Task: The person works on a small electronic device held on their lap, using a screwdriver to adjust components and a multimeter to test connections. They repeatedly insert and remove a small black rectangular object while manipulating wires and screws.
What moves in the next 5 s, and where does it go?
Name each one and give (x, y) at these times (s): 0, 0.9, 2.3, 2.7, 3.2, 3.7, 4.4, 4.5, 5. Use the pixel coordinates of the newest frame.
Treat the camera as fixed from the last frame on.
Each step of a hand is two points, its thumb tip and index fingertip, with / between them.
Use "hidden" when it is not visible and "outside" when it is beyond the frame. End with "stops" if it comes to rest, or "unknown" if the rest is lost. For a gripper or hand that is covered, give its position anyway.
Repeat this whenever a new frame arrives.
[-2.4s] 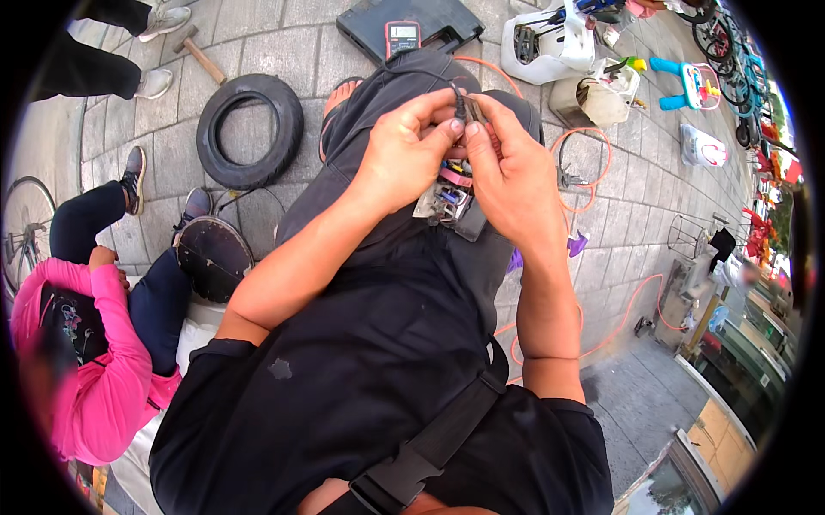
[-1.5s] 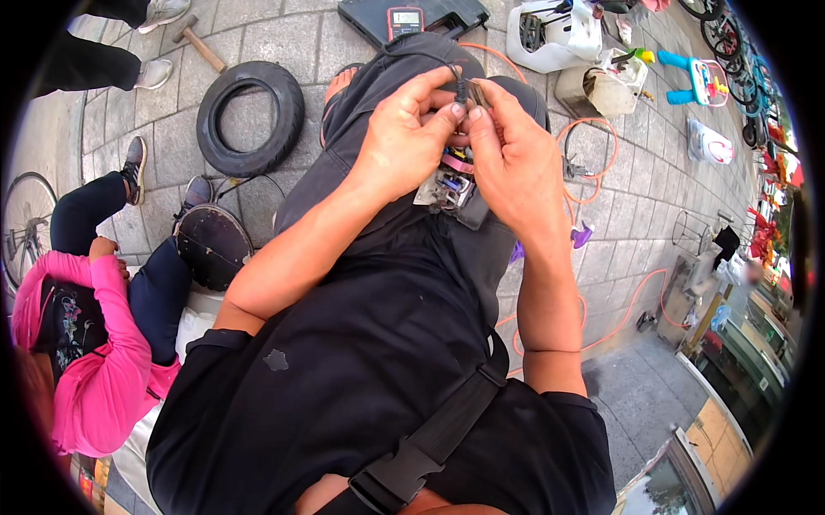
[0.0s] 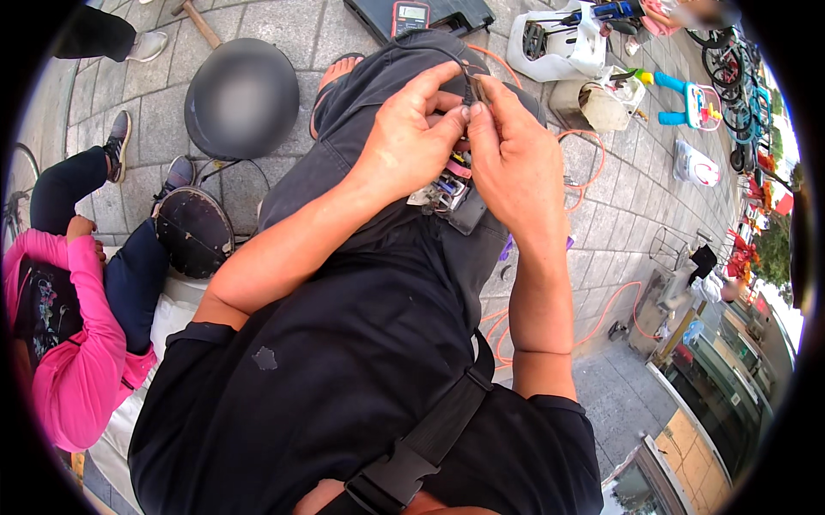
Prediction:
metal utility knife: (478, 89) (481, 92) (481, 100) (479, 108) (476, 118) (472, 117) (474, 112) (474, 106) (470, 112)
black cable: (465, 85) (470, 88) (471, 91) (464, 97) (472, 101) (465, 97) (463, 94) (463, 90) (460, 101)
left hand: (466, 112)/(458, 71) (468, 114)/(470, 74) (460, 114)/(470, 81) (456, 121)/(463, 81) (464, 106)/(465, 92) (462, 76)/(464, 90) (466, 81)/(458, 91) (468, 76)/(461, 86) (467, 86)/(460, 89)
right hand: (480, 112)/(481, 83) (480, 115)/(488, 82) (481, 126)/(491, 93) (474, 130)/(490, 96) (478, 140)/(496, 98) (472, 140)/(491, 101) (475, 136)/(477, 104) (478, 131)/(478, 100) (477, 135)/(478, 113)

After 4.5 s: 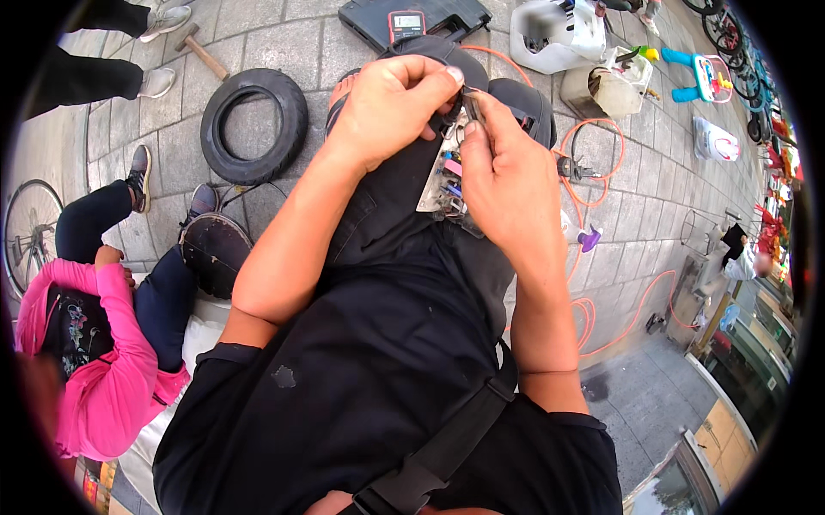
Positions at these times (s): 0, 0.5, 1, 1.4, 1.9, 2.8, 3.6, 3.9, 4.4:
metal utility knife: (470, 107) (468, 113) (467, 117) (463, 118) (460, 118) (464, 117) (461, 119) (457, 121) (455, 126)
black cable: (459, 93) (458, 103) (456, 105) (453, 106) (450, 105) (451, 100) (450, 107) stops
right hand: (477, 131)/(475, 100) (477, 136)/(478, 113) (471, 137)/(470, 117) (467, 138)/(470, 113) (465, 140)/(467, 115) (465, 142)/(464, 110) (463, 142)/(463, 115) (463, 145)/(464, 125) (458, 148)/(460, 124)

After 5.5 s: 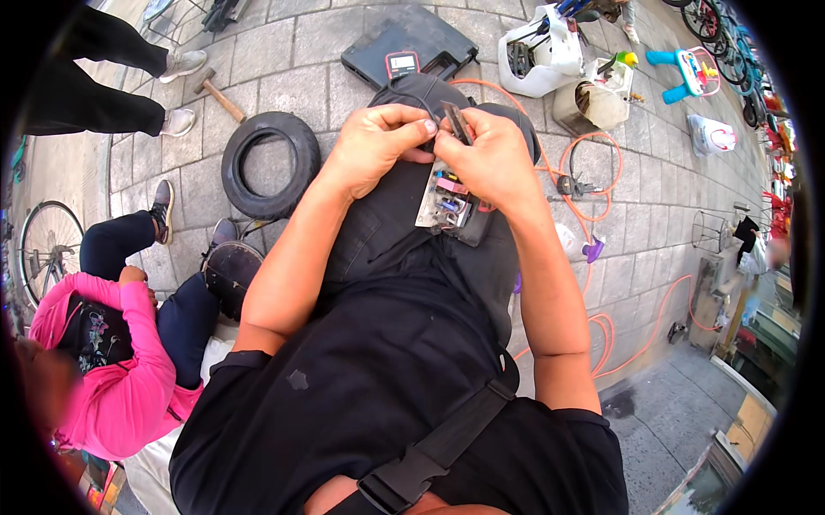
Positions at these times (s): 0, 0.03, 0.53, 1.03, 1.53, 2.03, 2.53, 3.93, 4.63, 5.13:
metal utility knife: (456, 124) (456, 124) (460, 119) (466, 112) (467, 110) (470, 108) (481, 118) (441, 140) (438, 142) (435, 145)
left hand: (429, 123)/(434, 121) (428, 123)/(434, 122) (432, 130)/(434, 131) (430, 125)/(433, 125) (435, 128)/(435, 122) (434, 142)/(441, 134) (432, 137)/(439, 123) (428, 147)/(434, 132) stops
right hand: (441, 137)/(450, 148) (439, 138)/(450, 149) (446, 138)/(447, 142) (445, 133)/(443, 133) (446, 131)/(446, 130) (445, 123)/(443, 124) (472, 122)/(466, 138) (441, 155)/(449, 130) (440, 161)/(443, 136) (443, 166)/(444, 137)

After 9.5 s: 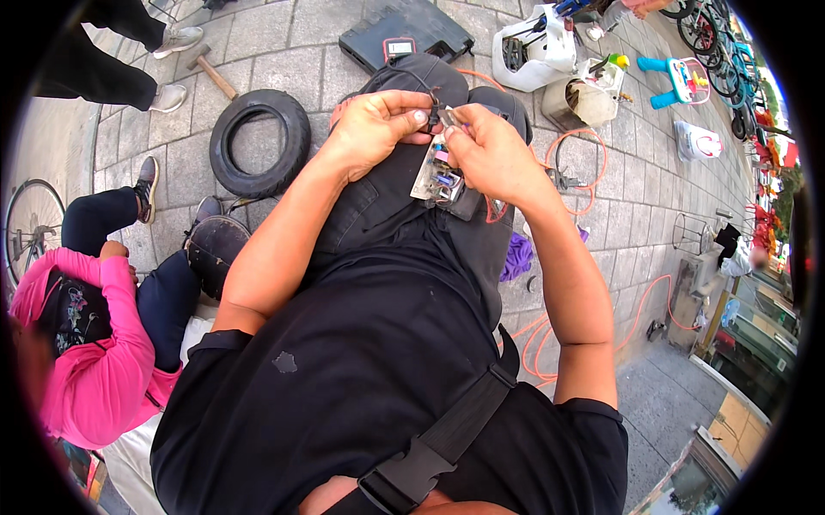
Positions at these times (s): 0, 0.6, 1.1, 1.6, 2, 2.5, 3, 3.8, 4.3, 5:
metal utility knife: (449, 120) (442, 124) (439, 120) (444, 118) (452, 100) (456, 93) stops
right hand: (451, 132)/(451, 121) (443, 138)/(449, 127) (444, 132)/(445, 133) (448, 131)/(449, 125) (442, 112)/(453, 117) stops

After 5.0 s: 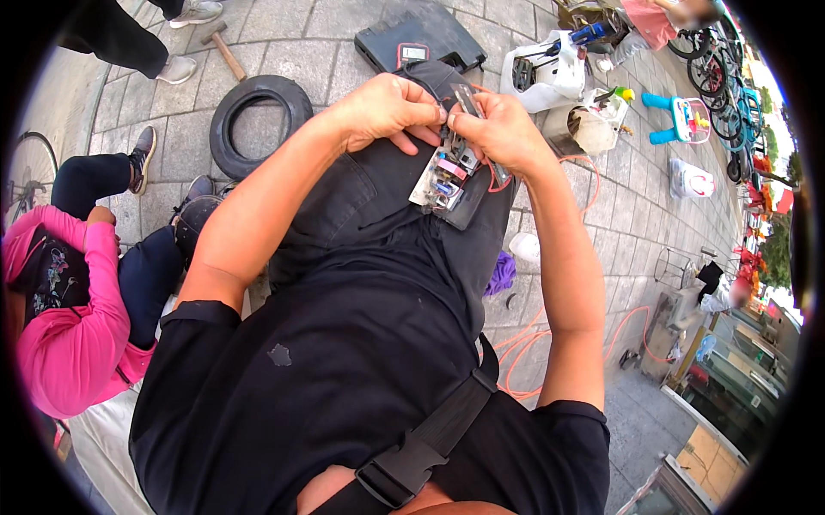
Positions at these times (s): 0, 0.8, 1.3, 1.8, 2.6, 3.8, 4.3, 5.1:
metal utility knife: (469, 104) (473, 110) (457, 132) (453, 132) stops
right hand: (450, 118)/(455, 124) (457, 123)/(460, 128) (459, 147)/(467, 132) (458, 148)/(465, 132) (455, 146)/(463, 135) (456, 161)/(465, 143) (453, 151)/(458, 136) (451, 160)/(461, 145)

